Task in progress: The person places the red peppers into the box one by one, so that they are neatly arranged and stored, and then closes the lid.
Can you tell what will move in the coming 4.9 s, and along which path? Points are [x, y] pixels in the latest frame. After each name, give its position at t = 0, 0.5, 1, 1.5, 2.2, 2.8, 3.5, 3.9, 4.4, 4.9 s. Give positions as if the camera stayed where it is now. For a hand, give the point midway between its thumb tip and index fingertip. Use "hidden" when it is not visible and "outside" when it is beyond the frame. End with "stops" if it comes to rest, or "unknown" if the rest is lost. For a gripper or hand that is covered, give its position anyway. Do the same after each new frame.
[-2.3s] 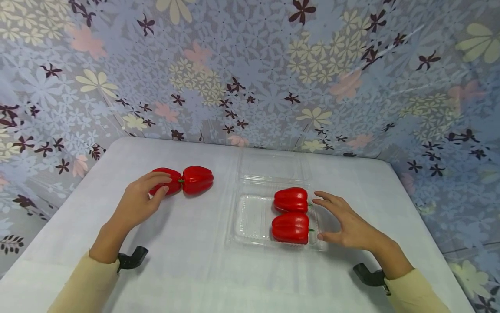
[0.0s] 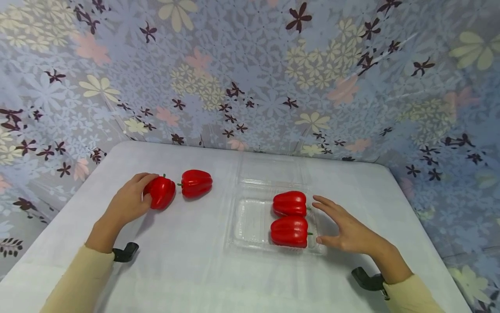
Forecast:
red bell pepper: [159, 192] [159, 192] [161, 193] [163, 193] [163, 193] [162, 190] [165, 180] [187, 187] [211, 193] [230, 199]
left hand: [163, 188] [167, 189] [171, 191] [174, 192] [174, 194] [172, 190] [175, 177] [195, 186] [221, 193] [241, 201]

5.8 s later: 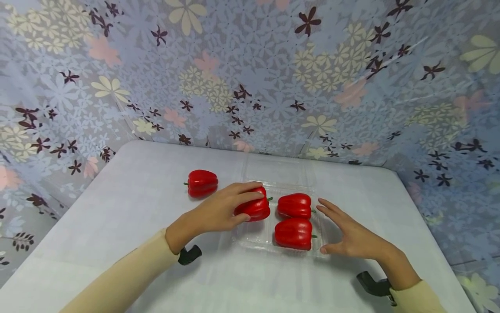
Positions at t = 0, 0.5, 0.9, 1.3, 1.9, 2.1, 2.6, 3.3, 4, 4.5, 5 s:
left hand: [263, 207] [267, 207] [270, 208] [271, 206] [271, 207] [271, 208] [272, 208] [272, 208] [219, 177] [204, 176] [203, 178]

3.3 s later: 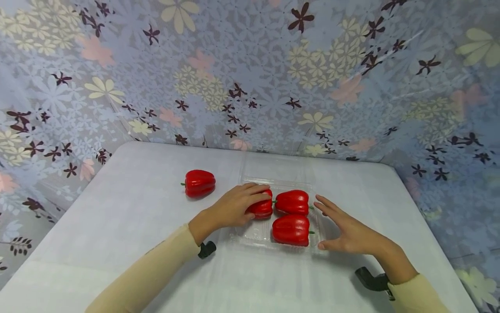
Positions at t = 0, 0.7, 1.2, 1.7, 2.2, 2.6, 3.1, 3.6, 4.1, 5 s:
red bell pepper: [199, 183] [199, 183] [199, 183] [199, 182] [200, 186] [199, 190] [197, 193] [196, 194] [196, 190] [196, 188]
left hand: [269, 207] [216, 176] [201, 176] [200, 178] [206, 178] [205, 182] [203, 189] [207, 191] stops

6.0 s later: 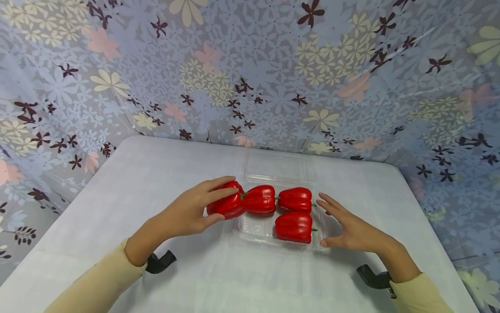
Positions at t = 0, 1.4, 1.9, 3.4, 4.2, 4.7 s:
red bell pepper: [227, 199] [257, 219] stops
left hand: [237, 203] [268, 219] [269, 222] [270, 228] [270, 227] [252, 203]

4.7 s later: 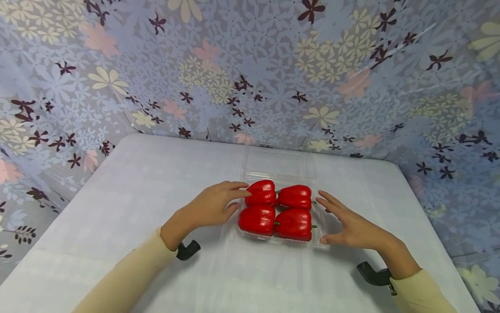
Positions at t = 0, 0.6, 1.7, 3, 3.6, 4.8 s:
left hand: [252, 201] [243, 167] [252, 162] [251, 150] stops

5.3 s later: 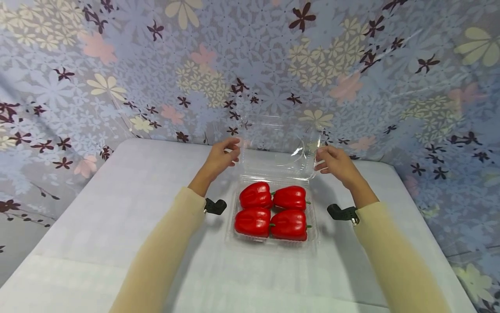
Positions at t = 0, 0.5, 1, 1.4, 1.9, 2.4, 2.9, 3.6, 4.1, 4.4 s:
clear plastic clamshell box: [274, 190] [275, 191] [274, 192] [273, 193] [272, 190] [271, 189] [272, 190] [272, 194] [271, 197] [270, 199]
left hand: [246, 146] [245, 134] [242, 141] [241, 145] [240, 144] [240, 144] [239, 151] [237, 173] [238, 187] [238, 192]
right hand: [322, 152] [328, 143] [332, 148] [331, 152] [330, 153] [329, 154] [329, 164] [327, 186] [323, 198] [320, 202]

